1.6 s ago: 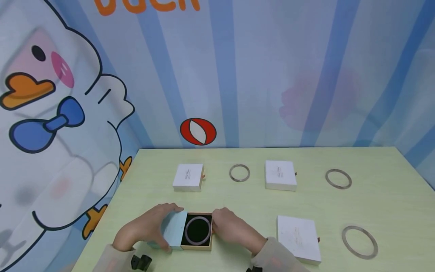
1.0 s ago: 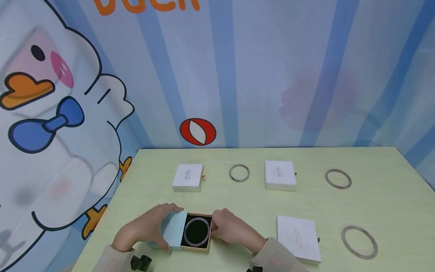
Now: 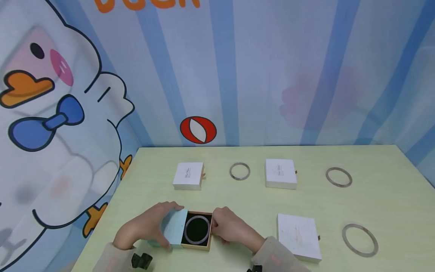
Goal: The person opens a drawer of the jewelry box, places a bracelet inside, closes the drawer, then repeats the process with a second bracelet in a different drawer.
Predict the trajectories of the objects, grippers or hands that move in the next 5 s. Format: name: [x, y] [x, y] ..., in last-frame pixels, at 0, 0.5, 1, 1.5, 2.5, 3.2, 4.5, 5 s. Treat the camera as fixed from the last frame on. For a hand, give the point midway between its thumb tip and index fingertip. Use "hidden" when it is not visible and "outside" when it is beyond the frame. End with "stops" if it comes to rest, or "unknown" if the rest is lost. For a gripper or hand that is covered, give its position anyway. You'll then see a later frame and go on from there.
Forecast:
right hand: [214, 225] [213, 225] [212, 224] [209, 224] [204, 223] [199, 223] [196, 223] [194, 223]

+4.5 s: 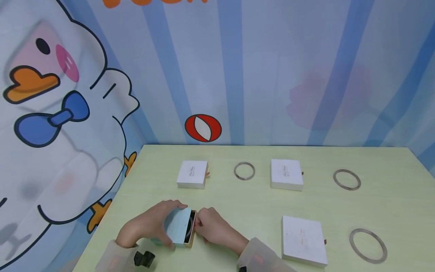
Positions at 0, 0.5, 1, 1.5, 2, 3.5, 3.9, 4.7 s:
left hand: [184, 218] [185, 218] [185, 218] [185, 218] [185, 218] [187, 217] [189, 208] [192, 184]
right hand: [199, 222] [198, 223] [196, 223] [194, 224] [193, 223] [194, 214] [197, 206] [201, 185]

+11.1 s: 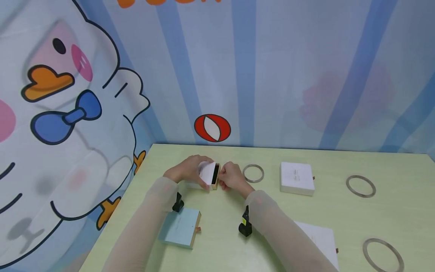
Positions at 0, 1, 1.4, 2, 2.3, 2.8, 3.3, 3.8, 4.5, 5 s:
right hand: [219, 175] [222, 175] [223, 175] [225, 176] [226, 175] [228, 176] [228, 175] [230, 175] stops

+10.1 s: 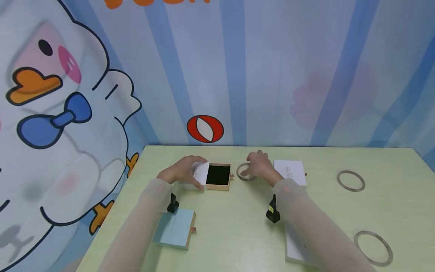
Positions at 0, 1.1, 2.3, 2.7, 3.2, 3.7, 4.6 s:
silver bangle bracelet: [247, 172] [247, 172] [249, 171] [251, 171] [250, 168] [248, 167] [239, 167]
right hand: [241, 165] [242, 173] [243, 171] [244, 170] [244, 167] [243, 167] [233, 168]

